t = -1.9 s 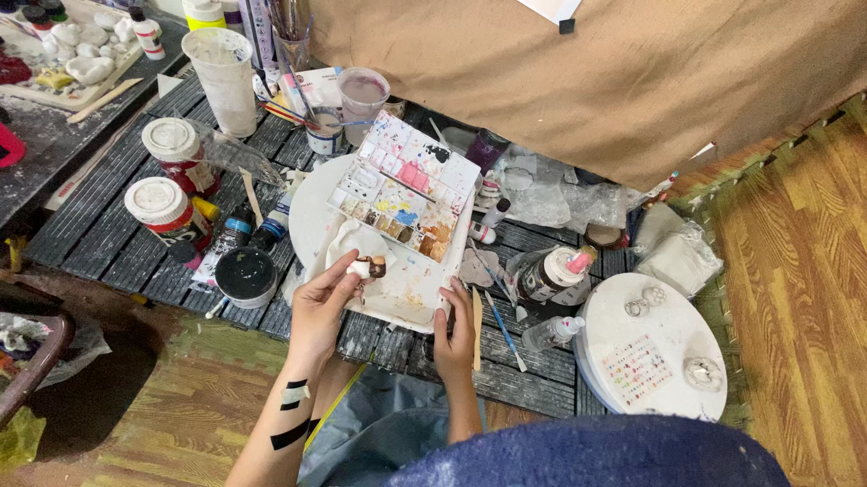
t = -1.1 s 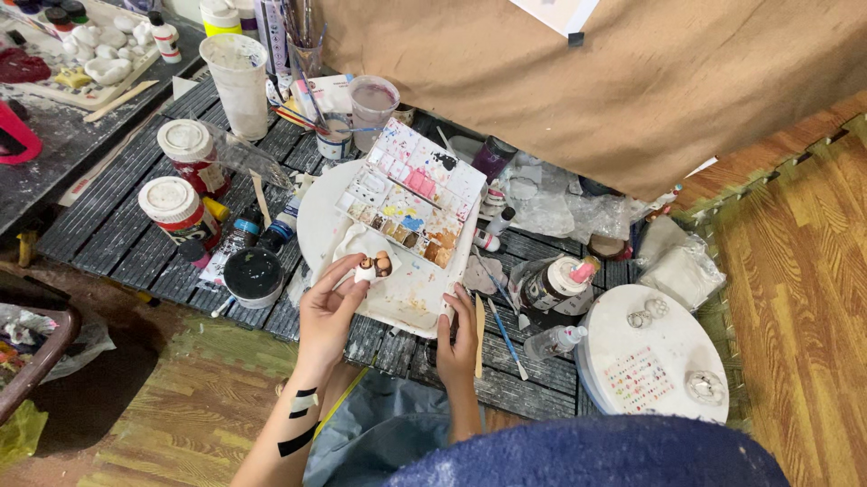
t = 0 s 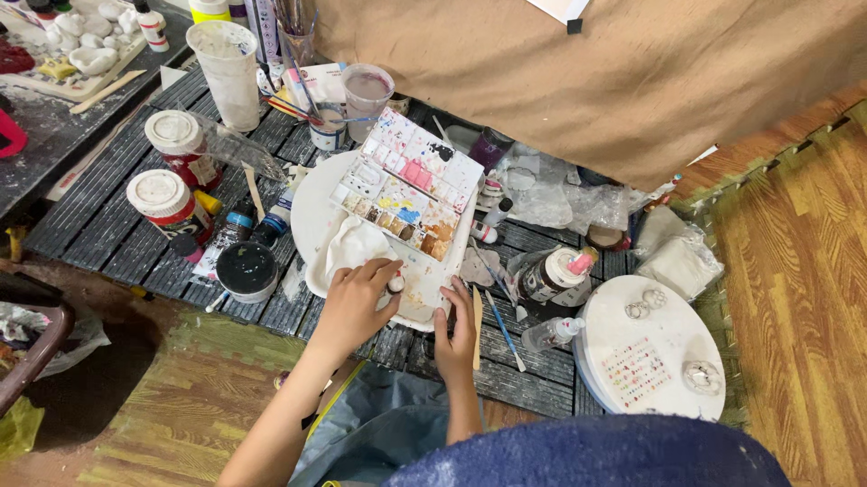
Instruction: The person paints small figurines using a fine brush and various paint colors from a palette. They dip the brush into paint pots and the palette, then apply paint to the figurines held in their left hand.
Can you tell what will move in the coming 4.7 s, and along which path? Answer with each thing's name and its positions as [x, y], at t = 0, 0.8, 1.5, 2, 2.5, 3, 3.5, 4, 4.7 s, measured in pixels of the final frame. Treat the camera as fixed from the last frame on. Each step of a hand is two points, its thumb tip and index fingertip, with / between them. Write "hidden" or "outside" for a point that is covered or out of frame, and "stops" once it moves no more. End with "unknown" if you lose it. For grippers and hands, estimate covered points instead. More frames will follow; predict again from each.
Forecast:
red fine paintbrush: [289, 107] [289, 107] [289, 107] [289, 107] [279, 105] [309, 107] [337, 109] [361, 159] [434, 375]
brown paint tube with blue band: [221, 249] [221, 249] [221, 249] [221, 249] [221, 249] [221, 249] [221, 249] [211, 251] [356, 410]
black paint tube cap: [244, 210] [244, 210] [244, 210] [244, 210] [244, 210] hidden hidden hidden [416, 388]
left hand: [396, 298]/[399, 263] [262, 298]/[225, 269] [247, 248]/[232, 230] [261, 124]/[262, 124] [275, 110]/[271, 108] [297, 122]/[292, 112] [258, 253]/[241, 219] [238, 241]/[219, 217] [396, 415]/[402, 361]
right hand: [439, 309]/[441, 290] [425, 354]/[441, 331] [459, 329]/[471, 312] [456, 264]/[463, 244] [404, 218]/[403, 200] [298, 120]/[291, 103] [321, 108]/[322, 126] [349, 159]/[335, 160] [398, 389]/[413, 372]

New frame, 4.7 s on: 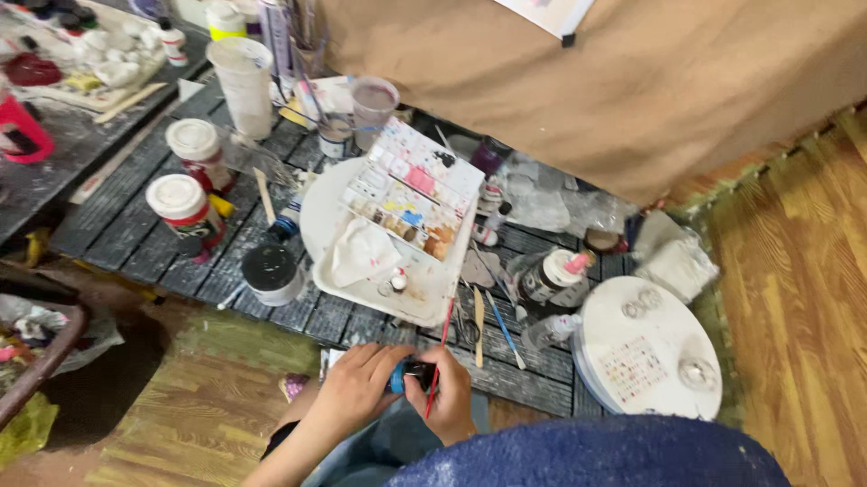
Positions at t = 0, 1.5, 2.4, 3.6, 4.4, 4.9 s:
red fine paintbrush: [439, 358] [435, 326] [449, 328] [475, 293] [460, 299] [478, 333]
brown paint tube with blue band: [366, 369] [370, 335] [332, 340] [272, 256] [266, 246] [266, 246]
black paint tube cap: [421, 372] [401, 338] [417, 323] [441, 293] [427, 284] [371, 283]
left hand: [402, 398]/[409, 345] [389, 357]/[390, 325] [369, 326]/[377, 326] [299, 265]/[300, 235] [324, 310]/[311, 267] [352, 283]/[391, 272]
right hand: [405, 373]/[419, 358] [405, 355]/[407, 324] [412, 341]/[426, 321] [443, 307]/[471, 281] [418, 296]/[451, 267] [464, 322]/[454, 303]

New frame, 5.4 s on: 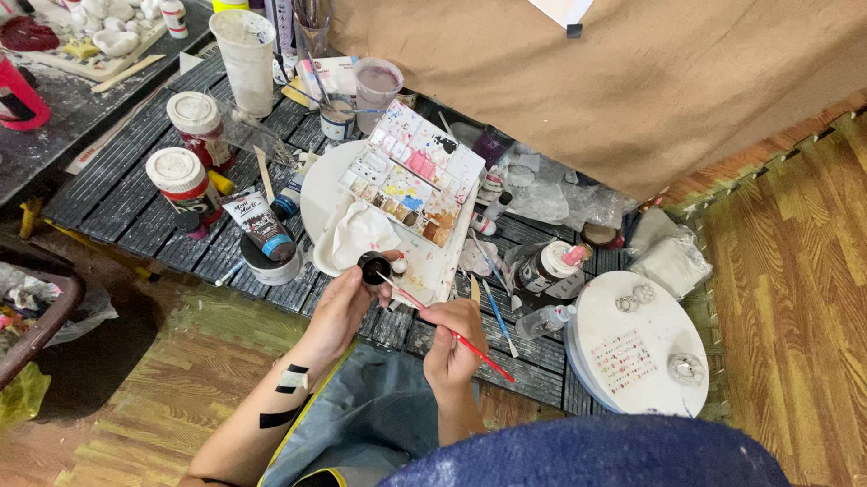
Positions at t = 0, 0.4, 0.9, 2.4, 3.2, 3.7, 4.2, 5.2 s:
red fine paintbrush: [448, 329] [444, 322] [443, 323] [440, 200] [436, 197] [445, 205] [476, 293] [475, 350]
black paint tube cap: [374, 268] [374, 269] [375, 270] [348, 298] [342, 300] [340, 310] hidden hidden
left hand: [355, 267]/[394, 257] [359, 269]/[394, 258] [360, 272]/[393, 259] [357, 312]/[354, 281] [353, 314]/[346, 286] [343, 325]/[337, 300] [365, 308]/[365, 280] [379, 283]/[375, 259]
right hand: [439, 323]/[432, 314] [434, 312]/[425, 305] [432, 312]/[425, 305] [431, 202]/[428, 197] [429, 200]/[427, 195] [439, 206]/[440, 201] [480, 285]/[474, 281] [451, 321]/[460, 318]

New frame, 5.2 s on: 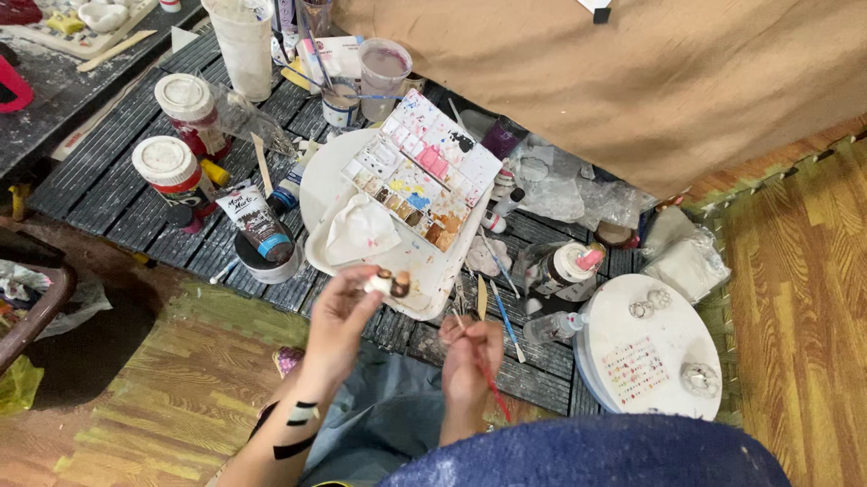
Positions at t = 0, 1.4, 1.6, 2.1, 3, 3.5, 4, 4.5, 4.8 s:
small white and brown figurine: [387, 284] [400, 299] [400, 298] [401, 303] [410, 308] stops
red fine paintbrush: [482, 367] [499, 359] [498, 363] [498, 362] [507, 362] [507, 361] stops
left hand: [380, 296]/[377, 270] [392, 313]/[394, 281] [392, 314]/[393, 281] [393, 318]/[395, 285] [400, 327]/[399, 288] stops

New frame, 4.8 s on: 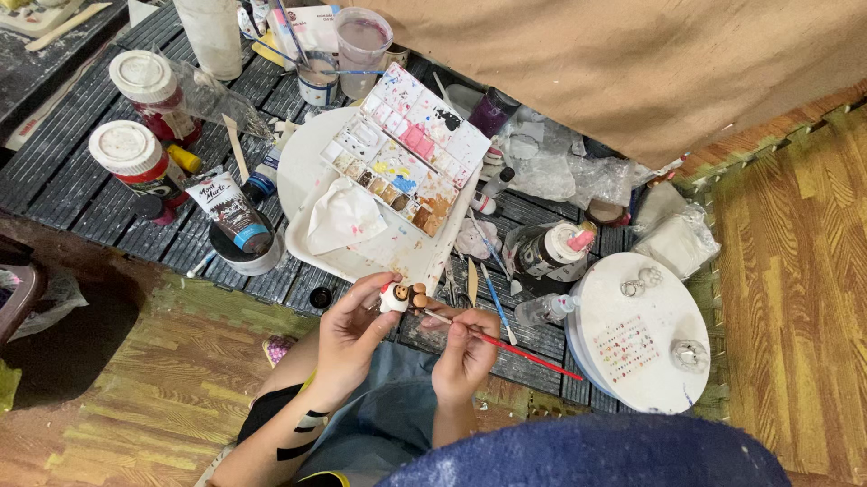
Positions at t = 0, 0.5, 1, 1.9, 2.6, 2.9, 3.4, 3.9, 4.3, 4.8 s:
small white and brown figurine: [402, 298] [403, 297] [403, 299] [401, 299] [392, 290] [386, 286] stops
red fine paintbrush: [501, 344] [501, 343] [500, 345] [499, 342] [498, 337] [483, 339] [472, 343] [472, 349] [475, 345] [478, 336]
left hand: [396, 318]/[393, 278] [397, 318]/[393, 279] [400, 322]/[393, 280] [398, 321]/[391, 281] [380, 298]/[387, 268] [365, 275]/[396, 260] [368, 278]/[400, 264] [365, 277]/[400, 266] [366, 279]/[395, 263] [368, 293]/[387, 257]
right hand: [456, 324]/[459, 315] [455, 323]/[458, 314] [456, 325]/[457, 316] [464, 325]/[463, 314] [468, 318]/[466, 309] [442, 319]/[445, 313] [424, 317]/[432, 312] [426, 325]/[433, 321] [428, 317]/[435, 314] [435, 315]/[440, 312]

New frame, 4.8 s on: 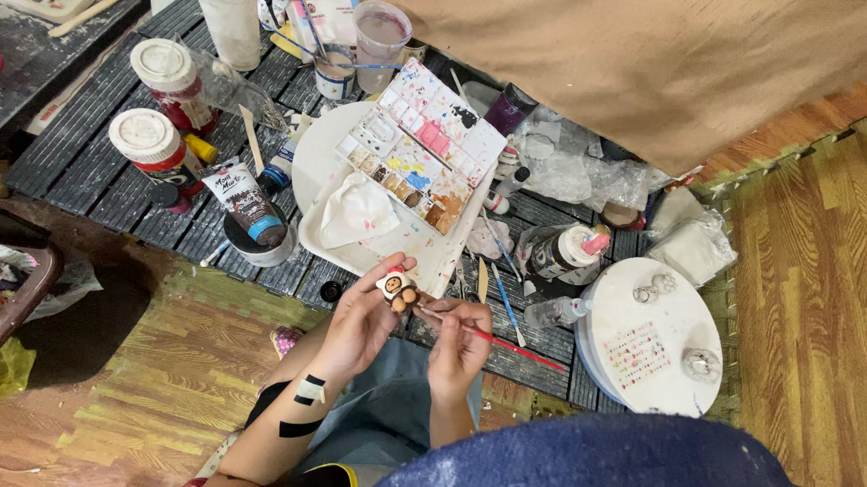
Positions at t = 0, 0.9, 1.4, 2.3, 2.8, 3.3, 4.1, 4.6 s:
small white and brown figurine: [398, 289] [397, 292] [397, 290] [389, 257] [389, 237] [398, 236] [375, 202] [370, 204]
red fine paintbrush: [492, 338] [491, 340] [491, 338] [506, 318] [492, 309] stops
left hand: [383, 290]/[403, 255] [381, 294]/[400, 260] [380, 291]/[398, 258] [381, 272]/[394, 237] [376, 250]/[398, 224] [391, 244]/[418, 218] [370, 213]/[383, 171] [368, 216]/[375, 172]
right hand: [449, 316]/[454, 312] [446, 316]/[450, 312] [445, 316]/[449, 315] [467, 292]/[468, 290] [455, 288]/[456, 284] [454, 289]/[453, 282] stops

